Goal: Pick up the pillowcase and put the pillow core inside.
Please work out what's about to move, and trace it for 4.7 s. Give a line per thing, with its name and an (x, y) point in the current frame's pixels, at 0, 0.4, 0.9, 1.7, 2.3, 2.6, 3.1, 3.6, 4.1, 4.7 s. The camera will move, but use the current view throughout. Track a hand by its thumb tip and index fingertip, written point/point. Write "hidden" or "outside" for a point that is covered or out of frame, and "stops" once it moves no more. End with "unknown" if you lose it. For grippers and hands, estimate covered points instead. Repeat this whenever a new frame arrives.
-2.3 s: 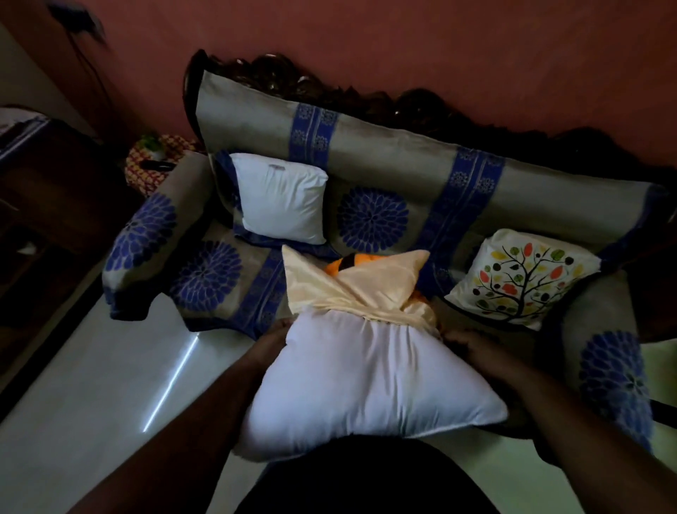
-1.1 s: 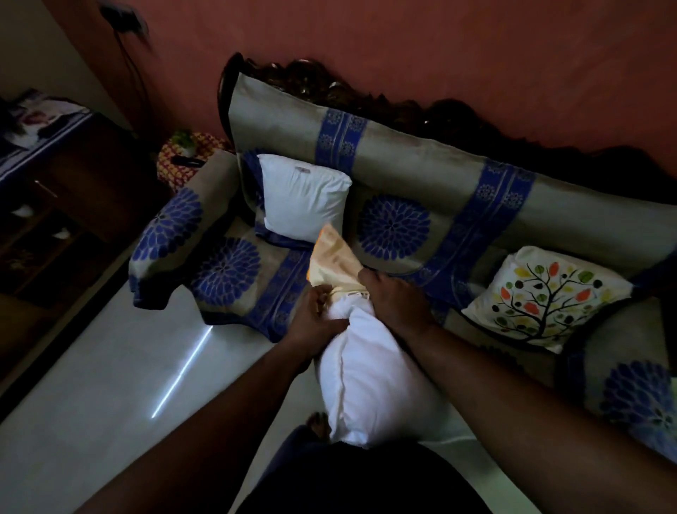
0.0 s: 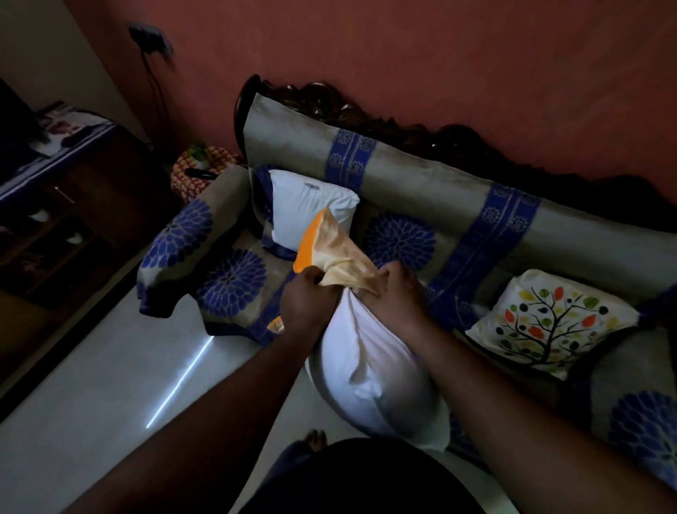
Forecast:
white pillow core: (372, 366) (355, 344) (351, 292) (357, 314) (375, 368) (369, 328) (386, 345) (359, 330) (354, 309) (353, 307)
orange tree-print pillowcase: (330, 254) (324, 219) (340, 185) (374, 204) (342, 260) (367, 227) (372, 257) (351, 240) (382, 208) (413, 213)
left hand: (334, 278)/(318, 294) (345, 260)/(335, 245) (315, 237)/(304, 216) (316, 242)/(318, 241) (387, 321)/(378, 294) (307, 277)/(309, 260) (360, 329)/(340, 332) (340, 256)/(340, 242) (384, 260)/(395, 244) (385, 207)/(400, 196)
right hand: (354, 292)/(378, 284) (339, 331)/(363, 281) (357, 273)/(362, 245) (352, 287)/(378, 240) (393, 279)/(399, 287) (377, 272)/(391, 282) (439, 271)/(438, 277) (420, 273)/(438, 275) (355, 325)/(373, 276) (380, 236)/(387, 215)

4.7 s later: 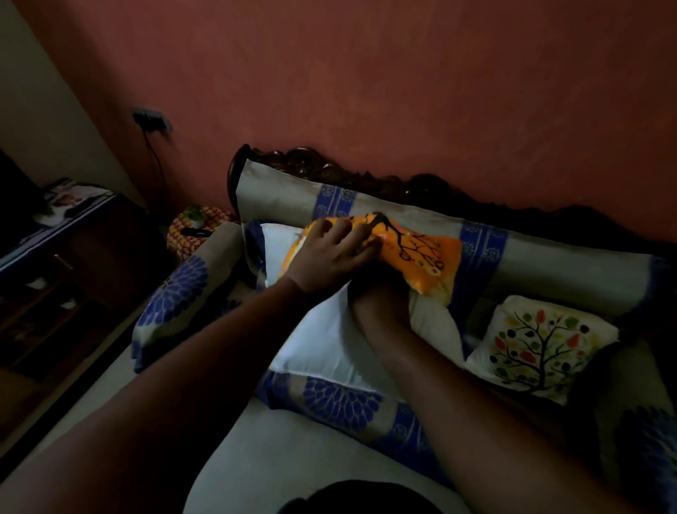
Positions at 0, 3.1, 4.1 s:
white pillow core: (344, 339) (381, 436) (395, 361)
orange tree-print pillowcase: (386, 249) (402, 354) (384, 401)
left hand: (362, 246)/(374, 236) (354, 338)/(349, 321) (379, 323)/(370, 305)
right hand: (362, 272)/(367, 254) (347, 369)/(351, 352) (395, 339)/(400, 310)

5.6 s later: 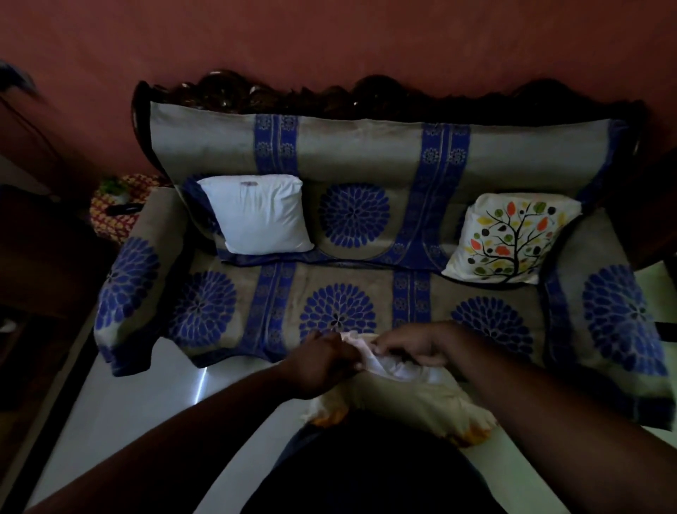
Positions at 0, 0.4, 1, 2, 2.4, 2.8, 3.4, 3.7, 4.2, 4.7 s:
white pillow core: (397, 367) (377, 376) hidden (359, 393) (364, 383) hidden hidden hidden (380, 321) (395, 292)
orange tree-print pillowcase: (397, 397) (378, 409) (369, 411) (360, 426) (374, 416) (385, 417) (372, 414) (356, 366) (377, 300) (402, 271)
left hand: (360, 363)/(358, 366) (359, 357)/(346, 371) (351, 350)/(351, 368) (335, 399)/(298, 411) (337, 387)/(326, 399) (382, 434)/(366, 396) (357, 397)/(347, 411) (332, 327)/(338, 341) (356, 311)/(345, 292) (392, 236)/(396, 217)
right hand: (377, 361)/(375, 365) (358, 375)/(351, 372) (351, 363)/(345, 353) (391, 411)/(401, 403) (396, 369)/(406, 384) (374, 373)/(382, 376) (390, 369)/(406, 371) (355, 359)/(373, 340) (407, 294)/(393, 280) (428, 262)/(443, 248)

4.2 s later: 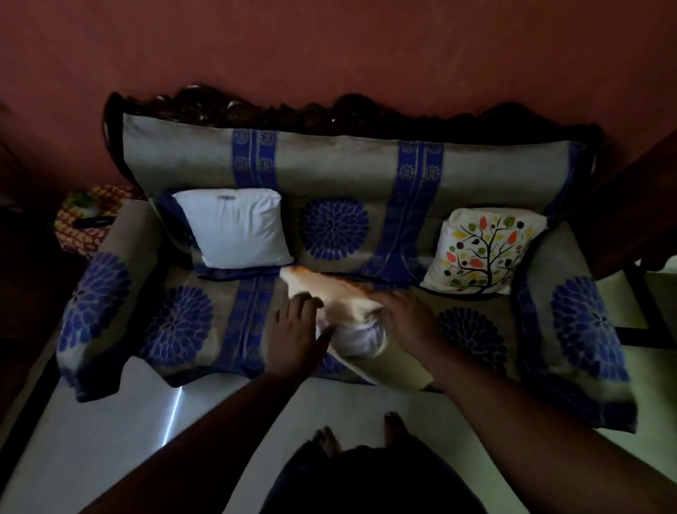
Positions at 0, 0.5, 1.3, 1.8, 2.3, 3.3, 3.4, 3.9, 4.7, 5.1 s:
white pillow core: (358, 339) (371, 310) hidden hidden (396, 236) (427, 309) hidden hidden hidden hidden
orange tree-print pillowcase: (354, 318) (378, 289) (401, 227) (404, 192) (393, 198) (403, 314) (410, 334) (366, 327) (375, 308) (365, 333)
left hand: (334, 329)/(322, 311) (367, 255)/(371, 237) (423, 271)/(434, 254) (419, 232)/(430, 204) (390, 214)/(350, 145) (407, 293)/(394, 307) (423, 288)/(413, 302) (342, 240)/(333, 250) (339, 283)/(331, 276) (328, 246)/(312, 269)
right hand: (383, 312)/(369, 297) (402, 281)/(416, 266) (393, 246)/(422, 226) unknown

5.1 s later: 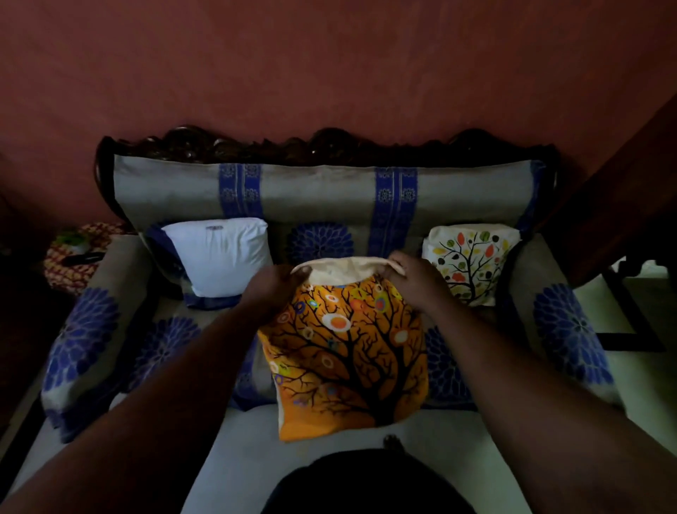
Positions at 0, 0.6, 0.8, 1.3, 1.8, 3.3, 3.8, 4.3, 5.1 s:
orange tree-print pillowcase: (347, 348) (368, 329) (362, 323) (359, 303) (357, 314) (351, 311) (352, 315) (351, 318) (352, 327)
left hand: (308, 266)/(294, 289) (328, 275)/(326, 289) (333, 279)/(331, 285) (358, 309)/(343, 290) (350, 322)/(335, 306) (350, 293)/(343, 281) (354, 304)/(346, 286) (348, 310)/(336, 292) (352, 362)/(336, 337)
right hand: (378, 265)/(388, 271) (392, 259)/(403, 264) (381, 271)/(393, 280) (365, 301)/(378, 287) (361, 313)/(365, 302) (351, 292)/(359, 282) (351, 303)/(359, 287) (351, 306)/(357, 291) (351, 352)/(369, 332)

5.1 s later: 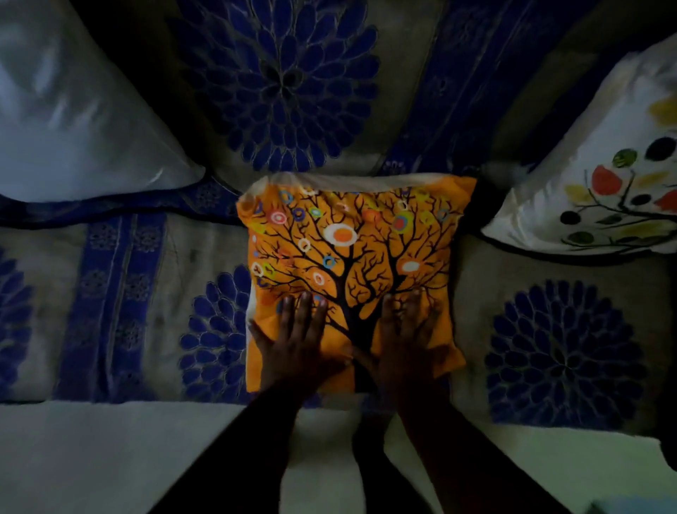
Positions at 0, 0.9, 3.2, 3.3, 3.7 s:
orange tree-print pillowcase: (354, 284) (349, 264) (352, 109) (360, 93) (362, 93)
left hand: (349, 362)/(318, 302) (187, 116)/(195, 163) unknown
right hand: (347, 346)/(391, 297) (469, 151)/(470, 178) (576, 20)/(571, 15) (583, 23)/(581, 18) outside

